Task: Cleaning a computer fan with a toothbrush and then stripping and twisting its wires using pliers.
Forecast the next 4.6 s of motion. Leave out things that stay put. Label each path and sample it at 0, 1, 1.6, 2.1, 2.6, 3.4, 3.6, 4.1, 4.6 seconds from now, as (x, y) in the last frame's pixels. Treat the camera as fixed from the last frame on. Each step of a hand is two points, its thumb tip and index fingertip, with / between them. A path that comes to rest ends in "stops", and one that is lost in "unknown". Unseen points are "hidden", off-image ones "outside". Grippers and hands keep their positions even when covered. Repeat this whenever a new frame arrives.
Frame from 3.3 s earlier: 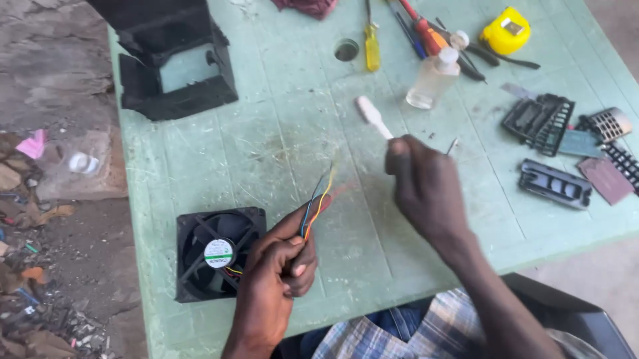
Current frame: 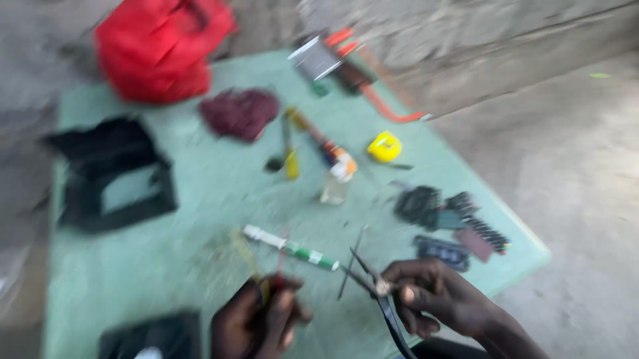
black-handled needle-nose pliers: (383, 294) (357, 342) (357, 329) (355, 339) (350, 319) (360, 314) (359, 315) (364, 321) (379, 312)
computer fan's coloured wires: (266, 294) outside (306, 349) (306, 353) (283, 356) (305, 354) (302, 356) outside outside
left hand: (286, 296)/(300, 289) (329, 341)/(346, 325) (335, 337)/(348, 347) (332, 339)/(346, 332) (313, 332)/(312, 331) (335, 338)/(344, 330) (334, 340)/(339, 333) (338, 349)/(341, 337) (344, 344)/(347, 342)
right hand: (401, 293)/(375, 290) outside/(364, 350) outside (371, 335)/outside (358, 343)/(332, 343) (359, 348)/(371, 339) (358, 349)/(370, 341) (366, 352)/(378, 349) (369, 354)/(363, 340)

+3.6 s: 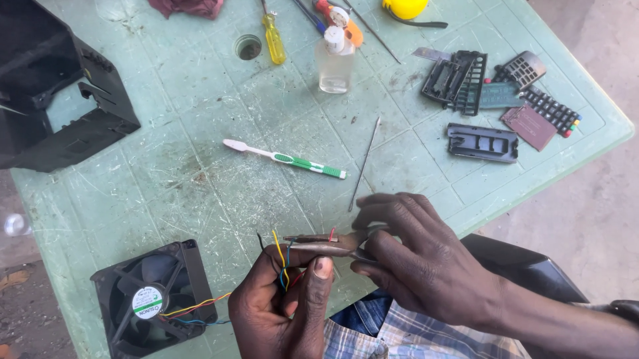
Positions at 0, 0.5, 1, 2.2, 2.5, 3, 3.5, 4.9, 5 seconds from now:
black-handled needle-nose pliers: (353, 247) (359, 255) (370, 254) (372, 246) (386, 241) (392, 173) (389, 184) (365, 251) (364, 251)
computer fan's coloured wires: (285, 278) (290, 281) (303, 287) (316, 282) (308, 280) (291, 270) (287, 263) (297, 286) (296, 286)
left hand: (326, 261)/(335, 248) (334, 266)/(339, 250) (341, 263)/(346, 258) (352, 263)/(362, 246) (340, 257)/(344, 253) (325, 256)/(328, 261) (321, 248)/(325, 260) (337, 261)/(344, 253) (337, 263)/(343, 256)
right hand: (359, 270)/(377, 255) (371, 269)/(388, 262) (374, 276)/(368, 253) (375, 234)/(382, 242) (380, 245)/(401, 260) (398, 202)/(357, 163) (378, 228)/(335, 217) (366, 258)/(351, 226) (366, 258)/(352, 229)

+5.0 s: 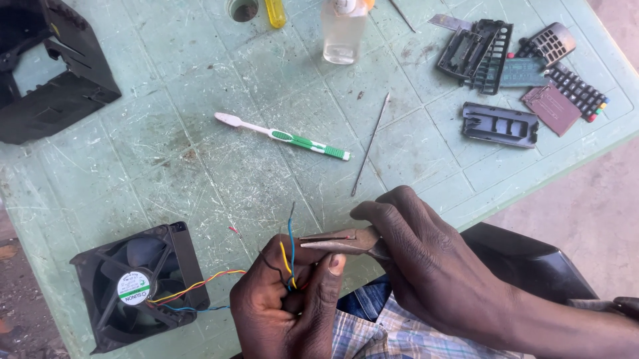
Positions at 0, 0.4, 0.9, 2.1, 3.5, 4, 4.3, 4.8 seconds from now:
black-handled needle-nose pliers: (367, 242) (366, 251) (375, 247) (369, 247) (379, 295) (434, 307) (388, 292) (297, 305)
computer fan's coloured wires: (292, 281) (286, 282) (292, 289) (277, 257) (237, 291) (165, 284) (165, 288) (185, 289)
left hand: (338, 256)/(344, 249) (338, 261)/(339, 263) (340, 262)/(337, 267) (307, 236)/(319, 238) (264, 237)/(255, 310) (121, 245)/(125, 295) (148, 241)/(171, 305) (193, 247)/(193, 321)
right hand: (370, 250)/(354, 217) (365, 272)/(368, 280) (370, 248)/(350, 242) (373, 262)/(366, 263) (390, 313)/(395, 327) (489, 259)/(492, 259) (418, 288)/(398, 264) (288, 348)/(275, 300)

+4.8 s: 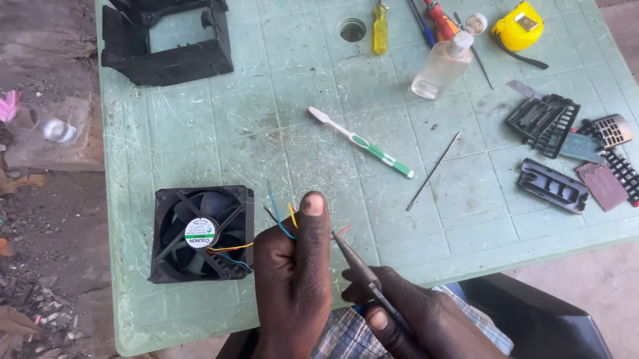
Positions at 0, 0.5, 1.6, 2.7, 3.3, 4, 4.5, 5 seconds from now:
black-handled needle-nose pliers: (369, 283) (400, 266) (364, 145) (366, 160) (364, 168) (357, 166) (352, 192) (426, 199)
computer fan's coloured wires: (298, 235) (249, 225) (316, 153) (328, 162) (325, 162) (313, 161) (311, 165) (316, 145)
left hand: (315, 203)/(294, 265) (256, 189)/(252, 256) (309, 74)/(332, 137) (319, 83)/(331, 139) (316, 83)/(330, 140) (324, 92)/(316, 122) (307, 92)/(300, 110) (318, 47)/(305, 106)
right hand: (367, 313)/(341, 278) (402, 292)/(375, 293) (360, 162)/(352, 186) (369, 177)/(355, 197) (374, 188)/(345, 198) (347, 175)/(358, 201) (354, 206)/(348, 234) (426, 218)/(390, 224)

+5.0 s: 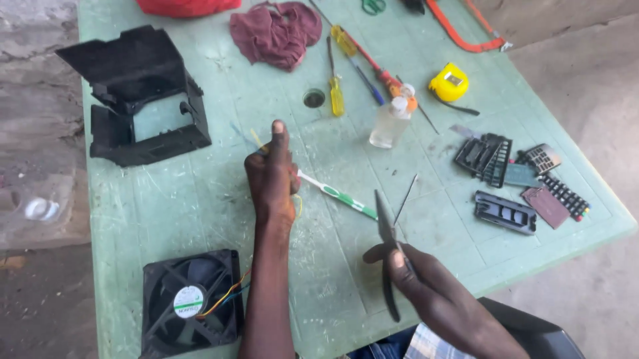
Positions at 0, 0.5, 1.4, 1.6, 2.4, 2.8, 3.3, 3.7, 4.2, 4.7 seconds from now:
black-handled needle-nose pliers: (389, 241) (318, 233) (316, 214) (316, 215) (344, 248) (367, 232) (333, 228) (368, 188) (353, 161) (397, 137)
computer fan's coloured wires: (290, 204) (282, 195) (278, 194) (278, 193) (296, 204) (286, 197) (284, 183) (282, 188) (293, 181) (321, 184)
left hand: (281, 125)/(275, 172) (288, 124)/(274, 170) (284, 124)/(275, 172) (288, 125)/(275, 171) (276, 134)/(277, 161) (278, 118)/(278, 166) (265, 121)/(277, 164) (266, 123)/(278, 166) (282, 121)/(293, 167) (332, 167)/(329, 147)
right hand: (390, 259)/(365, 267) (317, 244)/(301, 257) (311, 228)/(298, 238) (308, 225)/(311, 245) (324, 248)/(328, 261) (358, 247)/(339, 249) (332, 245)/(312, 241) (323, 217)/(351, 219) (303, 188)/(336, 185) (347, 171)/(373, 167)

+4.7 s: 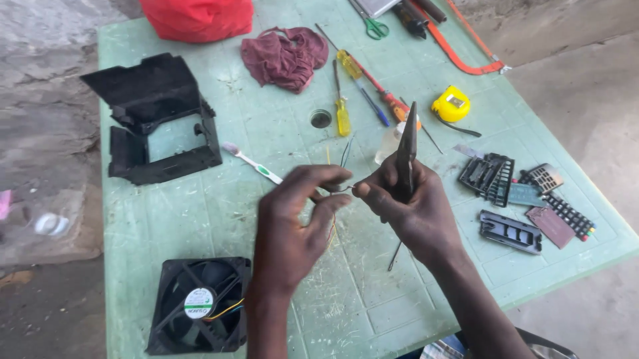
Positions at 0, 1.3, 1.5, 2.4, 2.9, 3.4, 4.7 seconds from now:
black-handled needle-nose pliers: (406, 160) (424, 189) (422, 191) (403, 224) (411, 212) (411, 215) (394, 286)
computer fan's coloured wires: (334, 204) (361, 236) (361, 239) (360, 245) (361, 241) (356, 234) (356, 250)
left hand: (346, 189)/(343, 170) (347, 225)/(356, 213) (362, 235)/(359, 229) (340, 234)/(351, 238) (344, 231)/(351, 236) (356, 233)/(344, 224) (356, 241)/(336, 243)
right hand: (359, 192)/(384, 188) (373, 223)/(407, 214) (371, 224)/(406, 215) (366, 242)/(366, 245) (372, 234)/(371, 243) (392, 246)/(367, 218) (401, 310)/(396, 338)

